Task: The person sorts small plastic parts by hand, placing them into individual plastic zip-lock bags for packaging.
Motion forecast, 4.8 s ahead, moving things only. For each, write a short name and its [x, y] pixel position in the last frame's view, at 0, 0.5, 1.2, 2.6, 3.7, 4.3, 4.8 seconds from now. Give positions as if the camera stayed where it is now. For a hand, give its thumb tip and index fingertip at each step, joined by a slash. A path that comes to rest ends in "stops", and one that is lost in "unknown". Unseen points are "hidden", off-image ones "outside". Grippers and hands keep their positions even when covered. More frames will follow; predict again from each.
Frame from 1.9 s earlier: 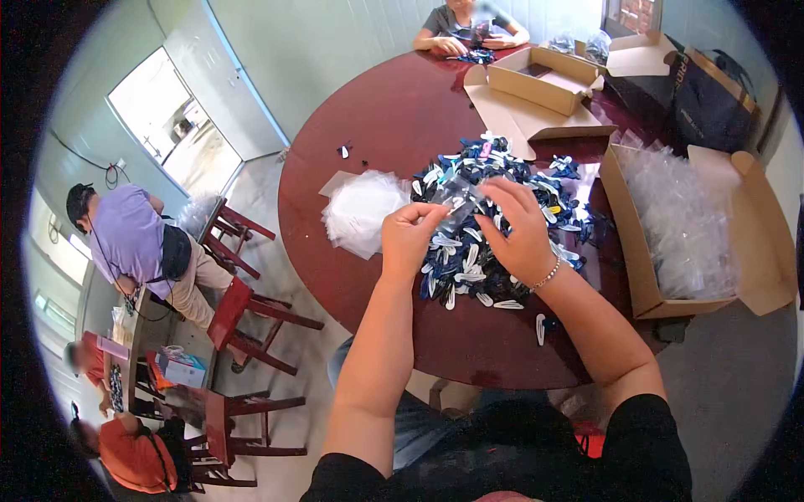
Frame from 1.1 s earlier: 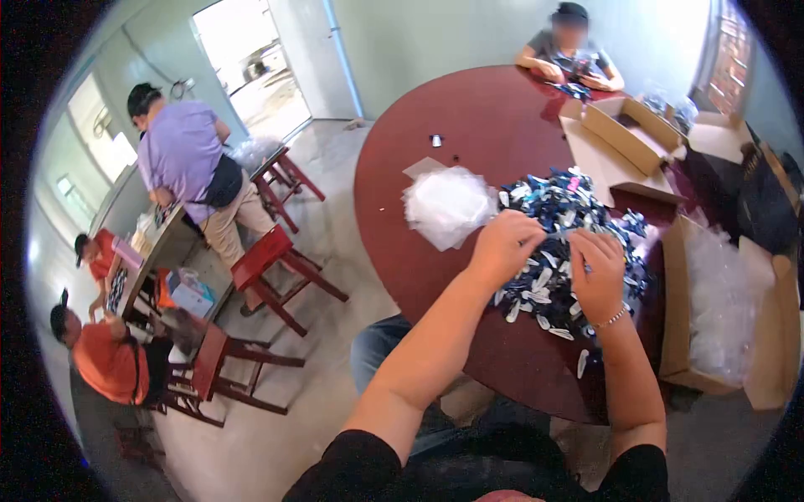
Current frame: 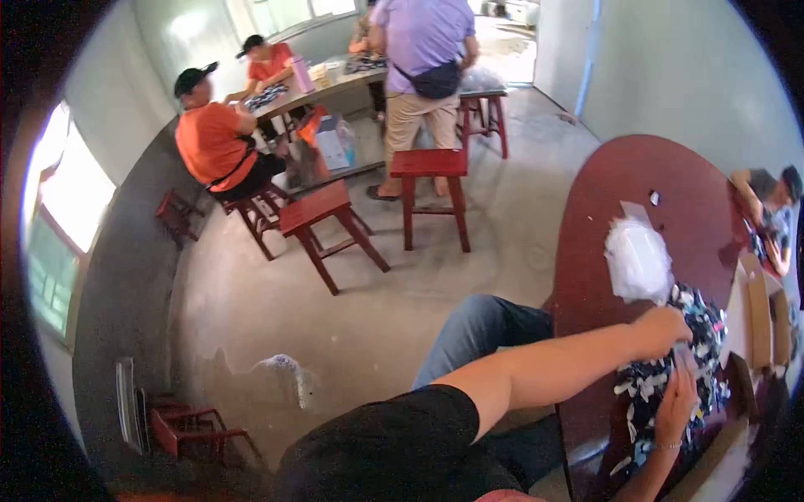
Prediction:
left hand: [669, 346]/[683, 343] [669, 346]/[698, 327] [666, 363]/[690, 353] [664, 366]/[686, 360] [667, 369]/[683, 364] [671, 373]/[692, 359] [669, 368]/[692, 362]
right hand: [678, 374]/[678, 356] [664, 381]/[672, 357] [666, 386]/[670, 362] [663, 381]/[668, 359] [662, 382]/[669, 358] [664, 383]/[674, 358] [660, 388]/[667, 365]

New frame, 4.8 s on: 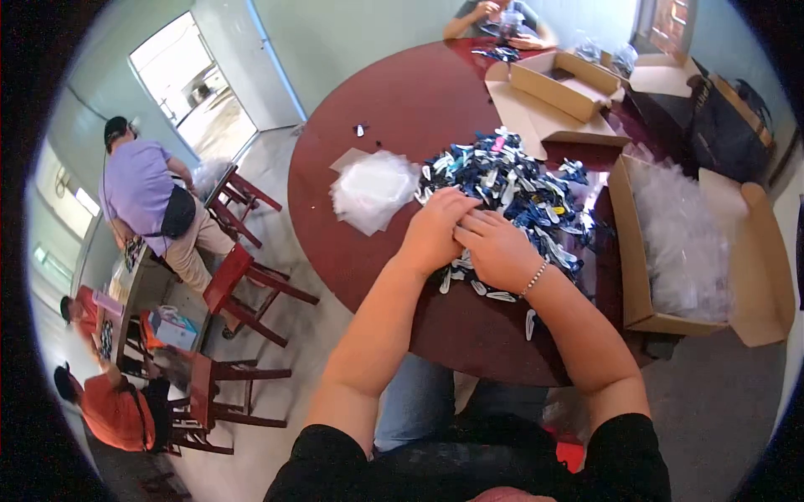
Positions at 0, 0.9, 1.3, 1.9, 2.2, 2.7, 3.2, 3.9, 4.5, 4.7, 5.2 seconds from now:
clear plastic zip-lock bag: hidden [461, 218] [459, 218] [464, 205] [471, 208] [473, 210] [475, 215] stops
black snap hair clip: hidden hidden hidden hidden hidden [564, 249] [560, 236] [568, 238] [500, 226] [504, 232] [501, 234]
left hand: [466, 228]/[477, 202] [463, 225]/[471, 201] [466, 227]/[474, 199] [460, 214]/[458, 189] [467, 218]/[465, 192] [469, 222]/[468, 196] [471, 227]/[471, 201] [475, 231]/[476, 202] [476, 228]/[478, 200] stops
right hand: [473, 250]/[454, 232] [474, 244]/[457, 229] [466, 241]/[470, 235] [574, 209]/[571, 202] [583, 268]/[575, 259] [563, 256]/[565, 247] [559, 258]/[563, 249] [572, 235]/[565, 231] [510, 228]/[508, 224] [522, 237]/[514, 232] [520, 240]/[519, 236]

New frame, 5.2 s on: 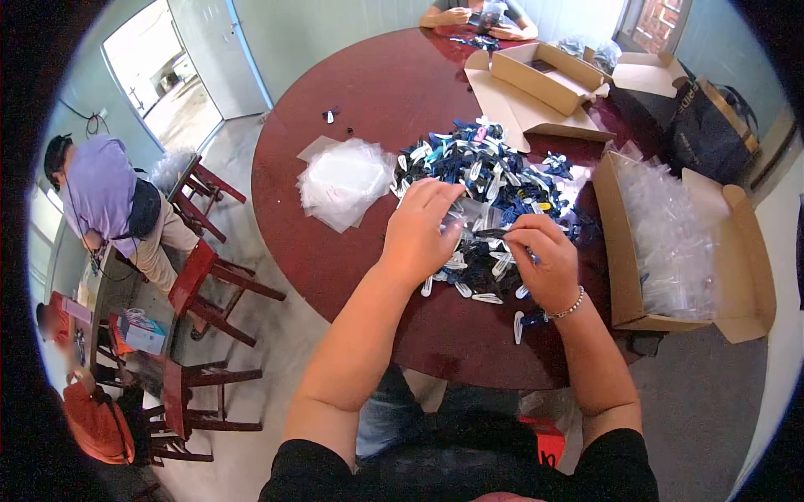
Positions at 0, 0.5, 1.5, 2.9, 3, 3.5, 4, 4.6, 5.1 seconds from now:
clear plastic zip-lock bag: [466, 216] [473, 230] [400, 165] [440, 186] [438, 187] [427, 178] [433, 183] [446, 192] [403, 169]
black snap hair clip: hidden hidden hidden hidden hidden [464, 162] [465, 189] [467, 173] hidden
left hand: [457, 223]/[462, 190] [476, 240]/[479, 205] [419, 179]/[409, 164] [440, 206]/[424, 177] [440, 206]/[423, 177] [433, 198]/[416, 177] [434, 203]/[417, 178] [441, 213]/[428, 182] [416, 184]/[398, 169]
right hand: [512, 240]/[511, 237] [499, 247]/[494, 234] [518, 195]/[511, 175] [471, 171]/[465, 159] [485, 162]/[481, 151] [469, 167]/[467, 156] [475, 198]/[466, 187] [470, 183]/[468, 168] [462, 213]/[458, 200]

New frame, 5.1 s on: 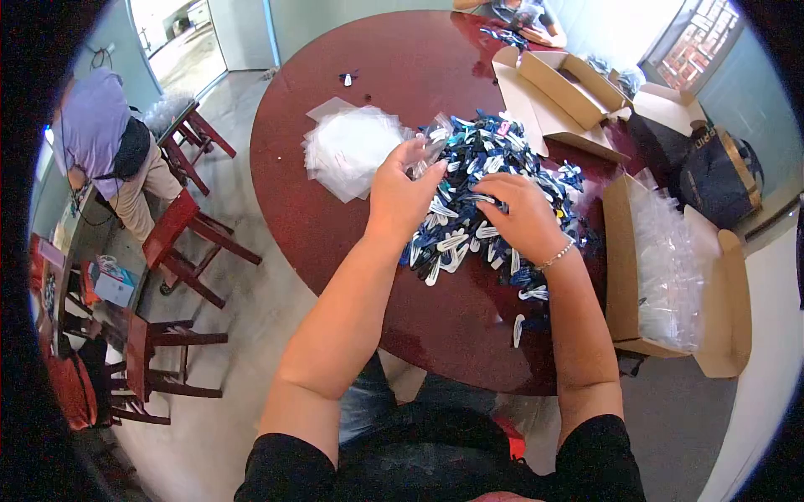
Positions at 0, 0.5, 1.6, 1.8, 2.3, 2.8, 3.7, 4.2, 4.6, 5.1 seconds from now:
clear plastic zip-lock bag: [428, 147] [424, 151] [463, 163] [464, 170] [648, 256] hidden hidden hidden hidden hidden
left hand: [440, 165]/[422, 145] [435, 162]/[420, 143] [465, 178]/[458, 159] [471, 180]/[490, 178] [493, 209]/[496, 197] [496, 219]/[497, 206] stops
right hand: [483, 205]/[481, 191] [447, 177]/[444, 177] [498, 168]/[503, 140] [480, 190]/[489, 148] [677, 255]/[679, 255] [679, 312]/[695, 310] [628, 330]/[622, 287] [647, 326]/[635, 291] [622, 328]/[613, 294] [634, 316]/[625, 289]

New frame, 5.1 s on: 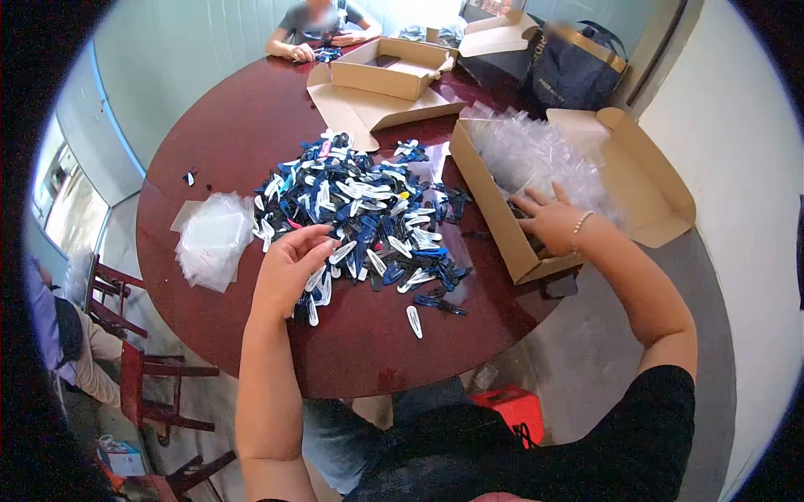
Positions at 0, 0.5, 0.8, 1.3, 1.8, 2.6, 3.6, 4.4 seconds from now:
clear plastic zip-lock bag: hidden hidden hidden hidden [232, 239] [270, 216] [281, 216] [320, 200]
left hand: [329, 244]/[329, 230] [329, 242]/[330, 232] [294, 229]/[295, 247] [280, 244]/[274, 264] [289, 239]/[283, 253] [279, 218]/[295, 212] [288, 217]/[306, 216] [296, 228]/[264, 187]
right hand: [535, 242]/[512, 223] [506, 199]/[491, 188] [336, 222]/[315, 213] [251, 254]/[253, 240] [256, 236]/[255, 234] [307, 264]/[303, 252] [315, 230]/[315, 221] [346, 206]/[337, 203]

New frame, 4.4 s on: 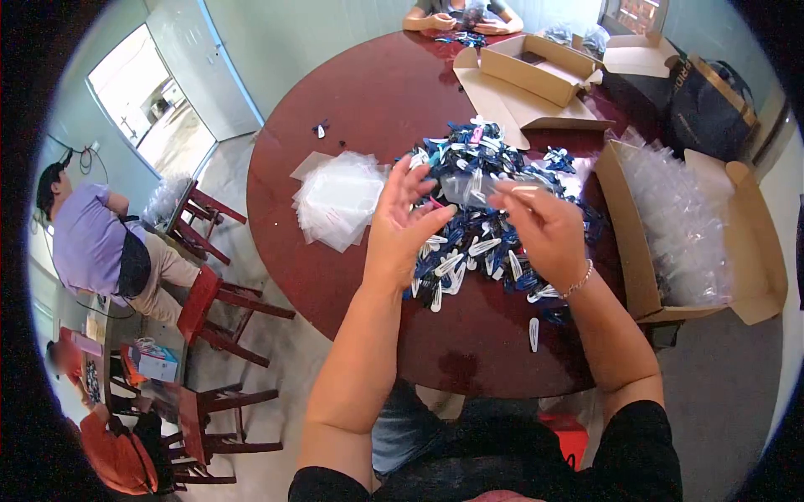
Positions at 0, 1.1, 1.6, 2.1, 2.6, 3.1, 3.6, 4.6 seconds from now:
clear plastic zip-lock bag: [484, 192] hidden [442, 176] [358, 172] [368, 169] [404, 193] [440, 202] [450, 202]
left hand: [453, 214]/[418, 160] [481, 247]/[495, 203] [460, 181]/[450, 176] [384, 182]/[378, 175] [391, 183]/[388, 179] [431, 200]/[422, 193] [453, 217]/[444, 207] [472, 234]/[469, 209]
right hand: [511, 206]/[500, 199] [488, 260]/[475, 242] [497, 171]/[488, 160] [410, 190]/[419, 177] [445, 219]/[443, 205] [490, 276]/[483, 249] [518, 244]/[509, 225] [457, 206]/[459, 170]

